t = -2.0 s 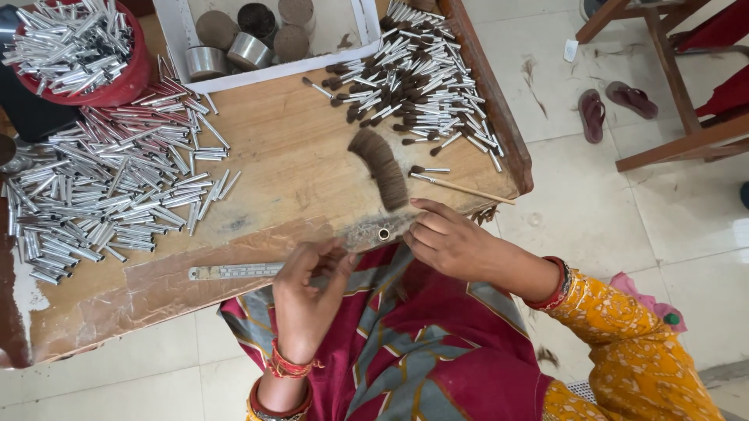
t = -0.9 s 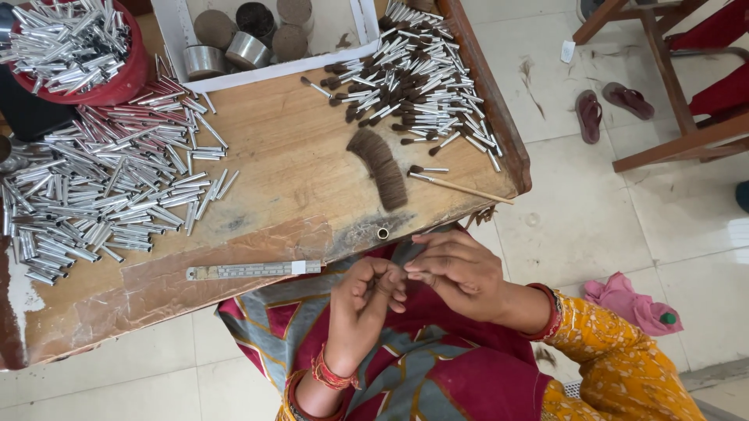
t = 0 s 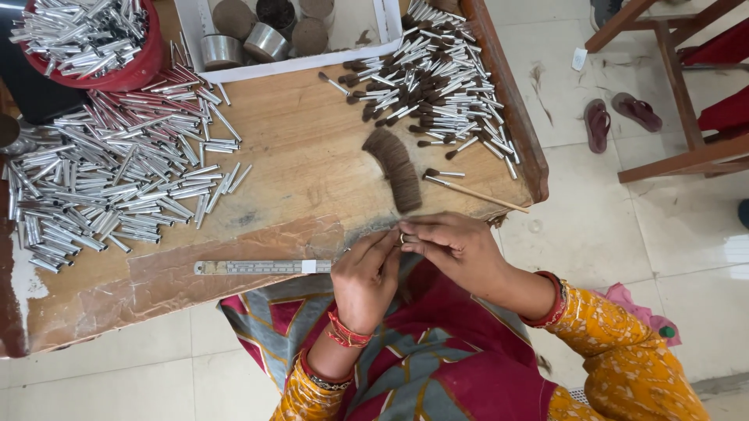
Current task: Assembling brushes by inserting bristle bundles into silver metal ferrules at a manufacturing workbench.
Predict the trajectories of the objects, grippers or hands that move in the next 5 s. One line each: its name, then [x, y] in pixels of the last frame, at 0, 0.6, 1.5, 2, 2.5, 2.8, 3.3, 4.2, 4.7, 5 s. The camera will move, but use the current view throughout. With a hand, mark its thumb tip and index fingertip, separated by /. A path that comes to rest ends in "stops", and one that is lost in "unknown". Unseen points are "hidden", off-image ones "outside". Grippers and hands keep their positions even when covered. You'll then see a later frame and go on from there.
left hand: [393, 247]/[395, 230] [396, 260]/[380, 221] [242, 185]/[232, 184] [243, 195]/[245, 181] [230, 207]/[241, 190] [251, 214]/[239, 191] [406, 253]/[390, 233] [398, 241]/[391, 228] [402, 243]/[395, 231] [407, 264]/[410, 254]
right hand: [414, 248]/[404, 226] [415, 268]/[407, 229] [410, 237]/[403, 223] [408, 241]/[400, 227] [412, 240]/[407, 226] [412, 243]/[403, 225] [414, 242]/[403, 221] [412, 246]/[401, 219] [408, 233]/[404, 226] [426, 244]/[417, 238]

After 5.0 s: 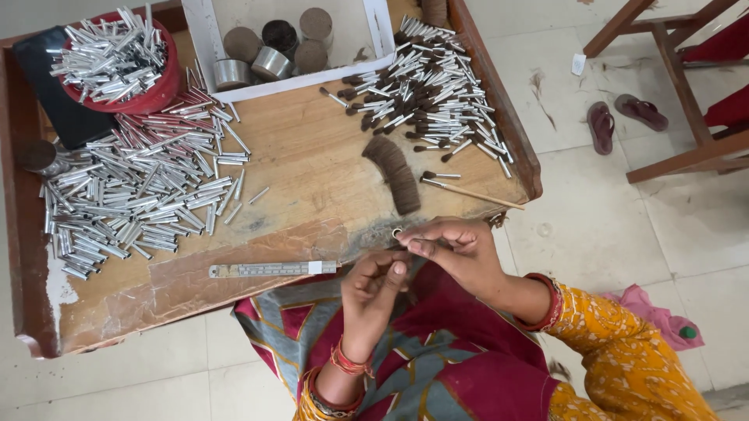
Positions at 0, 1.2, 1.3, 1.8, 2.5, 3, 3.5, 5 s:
small tuft of brown bristles: [404, 240] [420, 282] [423, 284] [407, 289] [406, 278] [408, 289] [410, 294] [407, 287]
silver metal ferrule: hidden hidden hidden hidden [322, 241] [403, 286] [405, 293] [397, 285]
left hand: [401, 267]/[404, 258] [406, 286]/[408, 286] [408, 287]/[409, 287] [402, 291]/[406, 290] [316, 252]/[314, 231] [388, 279]/[387, 277] [392, 284]/[392, 283] [391, 287]/[383, 277]
right hand: [418, 247]/[410, 242] [428, 295]/[412, 268] [426, 296]/[411, 273] [428, 294]/[410, 285] [426, 281]/[414, 273] [423, 291]/[417, 281] [421, 296]/[414, 282] [421, 300]/[407, 278]

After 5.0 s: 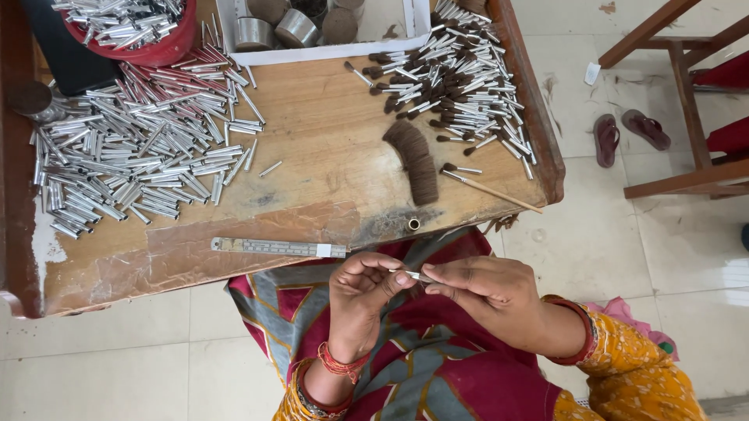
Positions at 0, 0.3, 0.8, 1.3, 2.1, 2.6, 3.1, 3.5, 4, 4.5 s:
silver metal ferrule: [411, 275] [416, 279] [414, 273] [411, 269] [376, 244] [383, 246] [404, 247] [414, 256] [415, 254] [395, 267]
thin wooden stick: [493, 192] [493, 192] [493, 192] [493, 192] [423, 259] [428, 257] [496, 184] stops
left hand: [404, 276]/[397, 265] [403, 277]/[402, 272] [400, 276]/[396, 271] [410, 274]/[410, 262] [376, 249]/[373, 240] [387, 254]/[380, 242] [406, 261]/[399, 249] [415, 268]/[408, 260] [415, 270]/[409, 259] [370, 288]/[371, 279]
right hand: [438, 293]/[428, 269] [437, 291]/[428, 271] [424, 302]/[422, 266] [435, 275]/[434, 258] [446, 271]/[429, 255] [453, 265]/[435, 249] [438, 232]/[435, 219] [419, 256]/[417, 249] [421, 256]/[422, 249] [405, 276]/[401, 264]

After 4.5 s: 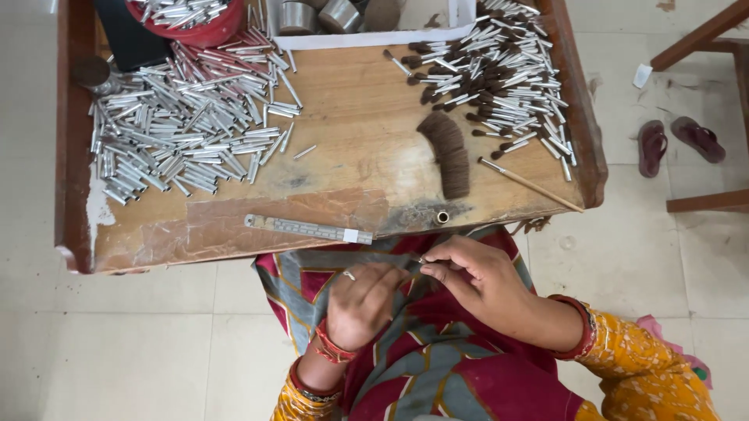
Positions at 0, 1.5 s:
silver metal ferrule: [423, 261] [503, 150]
left hand: [395, 279]/[397, 271] [365, 234]/[359, 219]
right hand: [432, 271]/[428, 259] [508, 167]/[505, 150]

